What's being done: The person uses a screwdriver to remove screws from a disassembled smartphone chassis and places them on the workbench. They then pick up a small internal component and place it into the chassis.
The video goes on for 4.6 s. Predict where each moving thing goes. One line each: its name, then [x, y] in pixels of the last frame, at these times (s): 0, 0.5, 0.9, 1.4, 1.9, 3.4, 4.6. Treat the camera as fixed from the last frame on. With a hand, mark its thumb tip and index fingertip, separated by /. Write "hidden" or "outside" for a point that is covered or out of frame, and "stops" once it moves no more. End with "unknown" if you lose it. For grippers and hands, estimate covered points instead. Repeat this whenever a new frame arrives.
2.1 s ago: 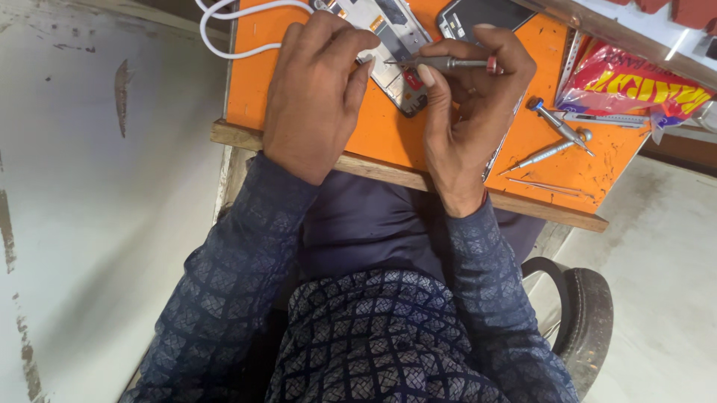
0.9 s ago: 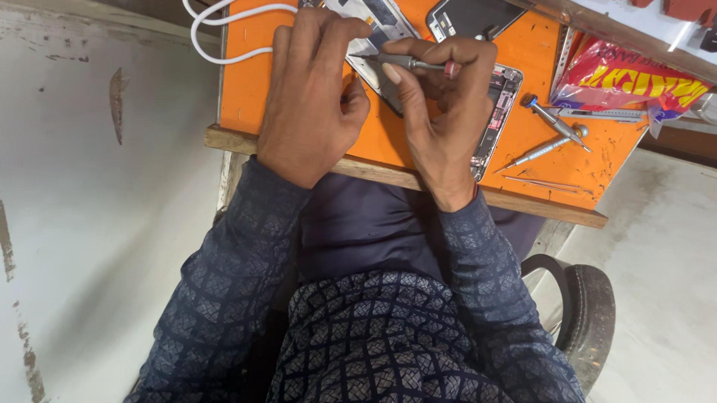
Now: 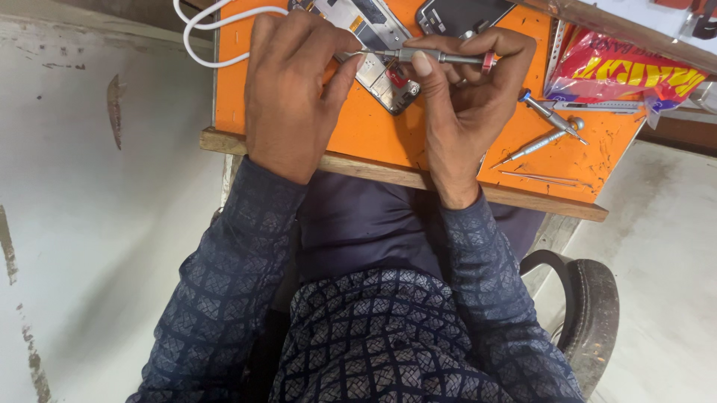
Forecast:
gray screwdriver with red cap: [431, 56] [432, 59] [435, 60] [621, 120] [576, 123] [556, 110] [622, 114]
left hand: [356, 64]/[347, 51] [353, 64]/[351, 55] [357, 67]/[353, 53] [419, 114]/[432, 83] [474, 152]/[492, 116] [459, 144]/[488, 112] [449, 98]/[459, 79]
right hand: [424, 53]/[465, 60] [420, 57]/[464, 58] [422, 57]/[467, 57] [612, 106]/[693, 105] [559, 123]/[632, 109] [558, 116]/[594, 85] [595, 107]/[682, 102]

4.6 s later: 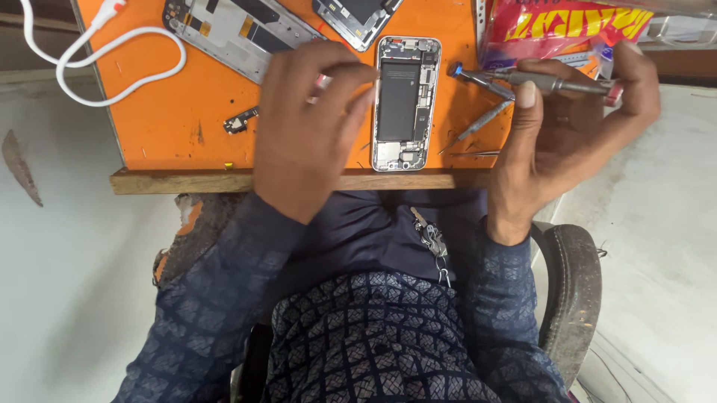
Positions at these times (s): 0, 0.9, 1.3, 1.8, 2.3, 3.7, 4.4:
gray screwdriver with red cap: [553, 84] [346, 67] [331, 65] [322, 67] [319, 64] [339, 67] [369, 45]
left hand: [365, 95]/[366, 74] outside/[165, 28] [196, 3]/[186, 39] [211, 6]/[201, 27] [221, 8]/[207, 32] [206, 4]/[205, 17] [285, 62]/[269, 53]
right hand: [525, 79]/[613, 63] [337, 72]/[378, 46] [324, 70]/[361, 42] [314, 71]/[351, 50] [313, 70]/[345, 51] [333, 71]/[369, 47] [360, 46]/[410, 15]

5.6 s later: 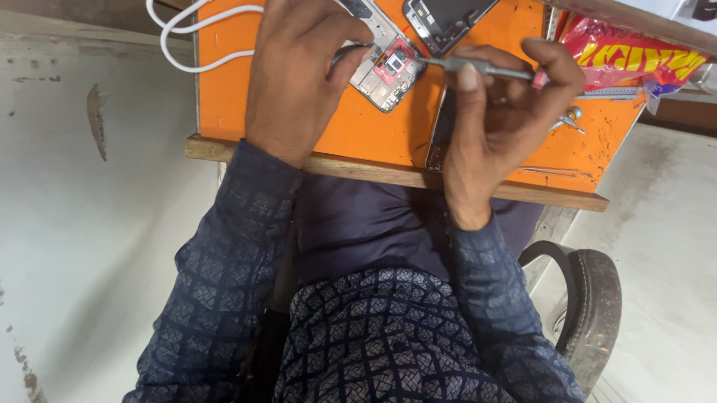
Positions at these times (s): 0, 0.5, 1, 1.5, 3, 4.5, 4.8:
gray screwdriver with red cap: [482, 69] [582, 149] [570, 147] [574, 134] [552, 156] stops
light blue screwdriver with gold cap: [559, 122] [559, 122] [559, 122] [559, 122] [540, 117] [402, 69] [406, 65]
left hand: [360, 55]/[355, 40] [343, 34]/[350, 25] [347, 38]/[350, 34] [347, 30]/[348, 29] [342, 16]/[344, 6] [350, 48]/[348, 41] [357, 53]/[350, 32]
right hand: [467, 69]/[524, 56] [574, 155]/[609, 157] [586, 146]/[589, 145] [612, 122]/[609, 118] [533, 120]/[535, 103] [403, 68]/[406, 49] [411, 70]/[413, 50]

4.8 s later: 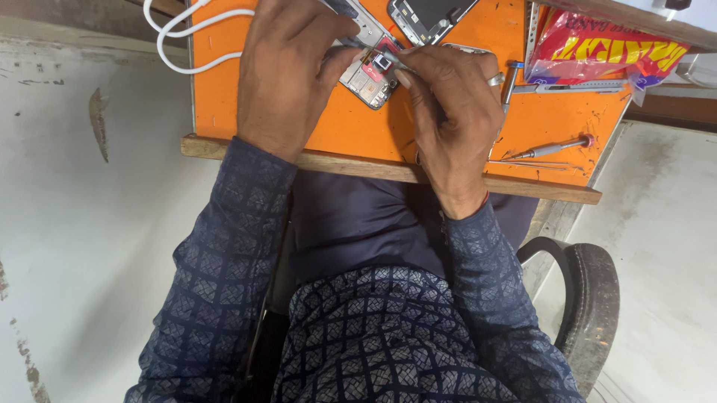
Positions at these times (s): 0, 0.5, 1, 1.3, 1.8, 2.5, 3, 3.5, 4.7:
light blue screwdriver with gold cap: [399, 65] [402, 65] [426, 67] [438, 69] [591, 114] [654, 144] [653, 142] [654, 136] [572, 123]
left hand: [352, 55]/[343, 34] [354, 51]/[348, 43] [359, 54]/[358, 42] [370, 61]/[368, 51] [483, 75]/[503, 62] [556, 105]/[560, 103] [557, 108]/[564, 101] [558, 106]/[558, 98] [454, 67]/[451, 75]
right hand: [403, 69]/[404, 49] [407, 74]/[411, 60] [420, 71]/[420, 60] [437, 67]/[436, 64] [582, 111]/[586, 102] [633, 137]/[641, 126] [629, 135]/[637, 125] [630, 130]/[631, 120] [621, 130]/[627, 113]

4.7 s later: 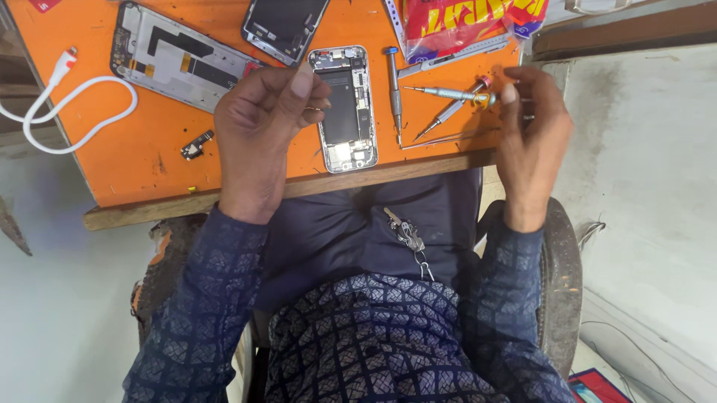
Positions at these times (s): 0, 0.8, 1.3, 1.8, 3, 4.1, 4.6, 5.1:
gray screwdriver with red cap: [453, 110] [472, 81] [516, 109] [436, 147] [450, 130] [362, 96] stops
light blue screwdriver with gold cap: [453, 95] [417, 108] stops
left hand: [302, 78]/[311, 84] [303, 80]/[318, 84] [331, 107]/[348, 106] [336, 120]/[352, 125] [333, 111]/[340, 98] [333, 130]/[308, 63] stops
right hand: [509, 86]/[511, 68] [505, 82]/[514, 58] [507, 97]/[590, 86] [432, 132]/[505, 126] [440, 111]/[509, 93] [384, 90]/[389, 59] [382, 89]/[383, 61] [384, 91]/[389, 62]

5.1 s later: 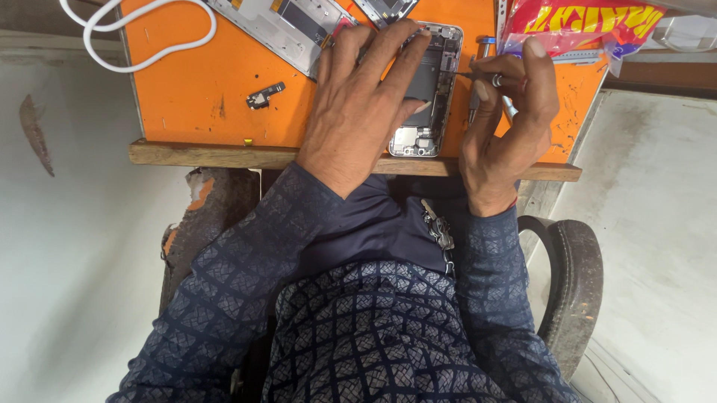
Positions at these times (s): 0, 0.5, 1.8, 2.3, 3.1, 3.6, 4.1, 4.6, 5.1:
gray screwdriver with red cap: [491, 78] [492, 80] [491, 75] [489, 78] [497, 78] [496, 73] [493, 71] [572, 88] [564, 85]
left hand: [420, 110]/[420, 35] [418, 112]/[420, 35] [420, 109]/[421, 33] [420, 107]/[422, 34] [419, 108]/[423, 34] [420, 108]/[427, 34] [424, 107]/[427, 37] [429, 106]/[439, 49] [431, 98]/[435, 40]
right hand: [496, 78]/[540, 48] [496, 74]/[543, 39] [493, 67]/[541, 28] [490, 73]/[509, 50] [494, 70]/[522, 49] [498, 73]/[524, 38] [499, 77]/[514, 45] [549, 78]/[638, 74] [545, 81]/[624, 75]

